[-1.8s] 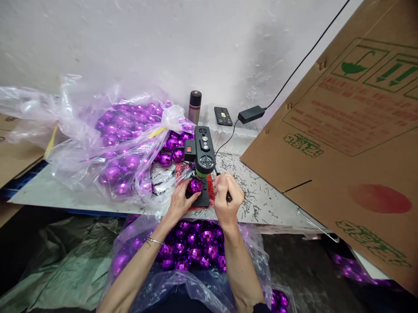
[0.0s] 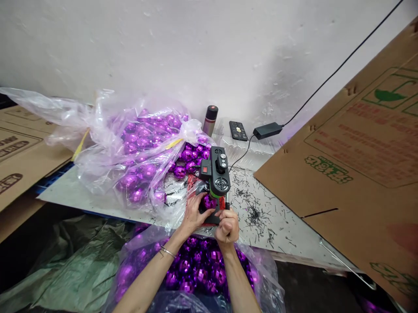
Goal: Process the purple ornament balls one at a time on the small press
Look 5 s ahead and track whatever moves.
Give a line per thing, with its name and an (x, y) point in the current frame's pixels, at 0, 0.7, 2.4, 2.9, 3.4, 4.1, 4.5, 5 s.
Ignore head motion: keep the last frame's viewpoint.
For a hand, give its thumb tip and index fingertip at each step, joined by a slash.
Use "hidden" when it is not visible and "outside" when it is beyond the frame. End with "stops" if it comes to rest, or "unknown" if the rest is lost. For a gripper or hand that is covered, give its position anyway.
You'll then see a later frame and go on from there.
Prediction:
purple ornament ball: (210, 202) (187, 242) hidden hidden hidden hidden hidden hidden
purple ornament ball: hidden hidden (256, 273) outside hidden hidden hidden hidden
purple ornament ball: hidden hidden hidden hidden hidden hidden (181, 171) (186, 197)
black press lever: (227, 222) (240, 216) (242, 209) stops
left hand: (212, 207)/(207, 193) (183, 192)/(177, 182) (207, 243)/(212, 243) unknown
right hand: (227, 222)/(218, 225) (239, 206)/(228, 219) (256, 269)/(255, 252) outside (321, 310)/(303, 299) (187, 265)/(178, 273) (200, 261)/(194, 269) (198, 262)/(192, 268)

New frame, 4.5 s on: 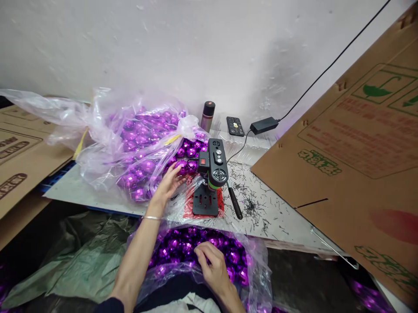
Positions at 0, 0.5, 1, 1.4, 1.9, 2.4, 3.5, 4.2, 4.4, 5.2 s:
purple ornament ball: (179, 168) (185, 192) (202, 194) (207, 194) (207, 195) (208, 196) (199, 213) hidden hidden hidden
purple ornament ball: hidden hidden hidden hidden hidden hidden hidden (178, 164) (182, 180) (208, 194)
black press lever: (235, 203) (235, 203) (235, 203) (235, 203) (234, 207) (228, 214) (233, 210) (231, 210) (235, 207) (239, 204)
left hand: (181, 167)/(180, 162) (182, 190)/(182, 184) (206, 201)/(201, 187) (210, 201)/(203, 186) (210, 202)/(204, 187) (211, 203)/(205, 189) (205, 219)/(191, 191) (184, 166)/(178, 157) (183, 180)/(182, 173) (209, 202)/(204, 189)
right hand: (199, 249)/(194, 256) (197, 250)/(192, 256) (204, 248)/(198, 253) (218, 241)/(212, 241) (226, 205)/(221, 207) (225, 213)/(219, 217) (229, 201)/(222, 213) (228, 203)/(220, 215) (232, 197)/(224, 210) (233, 194)/(227, 207)

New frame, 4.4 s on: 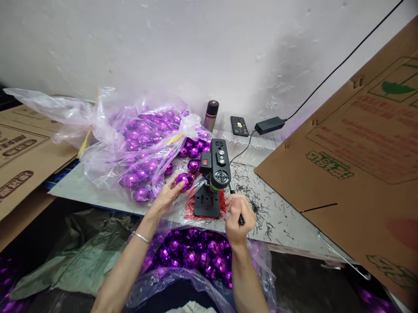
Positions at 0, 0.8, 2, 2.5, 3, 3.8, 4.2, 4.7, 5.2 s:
purple ornament ball: (184, 181) (210, 195) (209, 198) (205, 206) hidden hidden hidden hidden hidden
purple ornament ball: hidden hidden hidden hidden hidden (193, 192) (207, 196) (209, 196) (210, 197)
black press lever: (238, 210) (240, 209) (225, 218) (240, 207) (235, 211) (239, 207) (237, 210) (234, 215) (230, 218)
left hand: (184, 181)/(184, 174) (211, 204)/(206, 190) (211, 203)/(206, 191) (208, 218)/(203, 201) (194, 167)/(194, 156) (195, 191)/(193, 187) (210, 202)/(205, 189) (213, 202)/(207, 188) (214, 203)/(208, 189)
right hand: (234, 200)/(226, 213) (236, 197)/(229, 210) (225, 214)/(218, 220) (237, 197)/(228, 211) (233, 203)/(225, 216) (236, 195)/(229, 211) (235, 199)/(227, 211) (231, 207)/(222, 217) (229, 215)/(220, 219)

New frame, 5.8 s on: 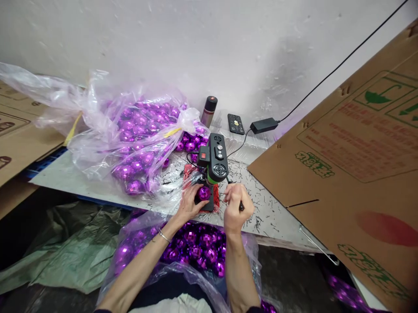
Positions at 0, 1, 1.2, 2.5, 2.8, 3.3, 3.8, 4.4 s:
purple ornament ball: hidden (171, 166) (175, 164) (202, 189) (205, 191) stops
black press lever: (237, 198) (229, 206) (228, 206) (228, 207) (229, 207) (226, 209) stops
left hand: (207, 200)/(203, 186) (178, 168)/(170, 160) (180, 165)/(177, 157) (206, 196)/(201, 182) (207, 198)/(203, 183) stops
right hand: (233, 190)/(225, 203) (228, 199)/(218, 209) (227, 199)/(218, 209) (226, 200)/(218, 209) (226, 201)/(218, 209) (225, 205)/(215, 211) (224, 208)/(215, 213) (227, 204)/(217, 213)

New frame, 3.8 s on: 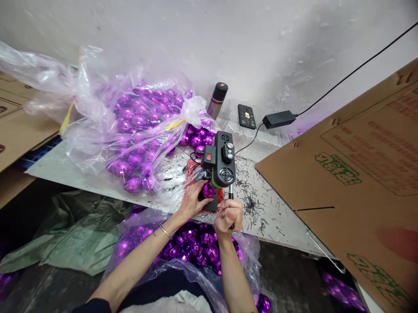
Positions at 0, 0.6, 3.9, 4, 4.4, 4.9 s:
left hand: (212, 198)/(208, 181) (212, 199)/(208, 181) (131, 148)/(126, 144) (123, 150)/(103, 137) (189, 165)/(184, 160) (168, 167)/(171, 161)
right hand: (230, 213)/(219, 216) (233, 210)/(221, 217) (234, 203)/(224, 216) stops

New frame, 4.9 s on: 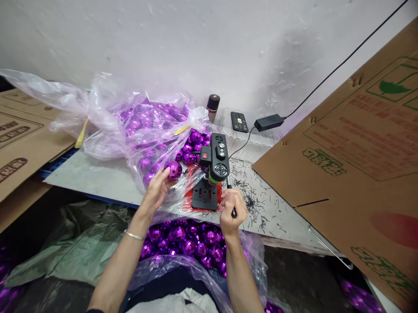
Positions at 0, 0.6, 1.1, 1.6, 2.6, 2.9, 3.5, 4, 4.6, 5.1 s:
purple ornament ball: (173, 170) (200, 185) (208, 189) (208, 189) (208, 190) (208, 190) (205, 201) hidden hidden hidden
purple ornament ball: hidden hidden hidden hidden hidden hidden hidden hidden (187, 160) (195, 189)
black press lever: (232, 203) (239, 196) (237, 199) (231, 205) (228, 207) (228, 207) (237, 200) (232, 205) stops
left hand: (170, 169)/(173, 165) (204, 190)/(199, 179) (211, 197)/(207, 183) (211, 197)/(205, 182) (210, 196)/(205, 182) (211, 196)/(205, 182) (209, 212)/(204, 193) (191, 156)/(188, 154) (189, 158)/(188, 159) (194, 187)/(192, 179)
right hand: (230, 195)/(221, 207) (236, 184)/(230, 201) (234, 189)/(226, 201) (228, 198)/(221, 208) (226, 206)/(218, 211) (226, 207)/(218, 211) (236, 189)/(227, 202) (231, 196)/(222, 208) stops

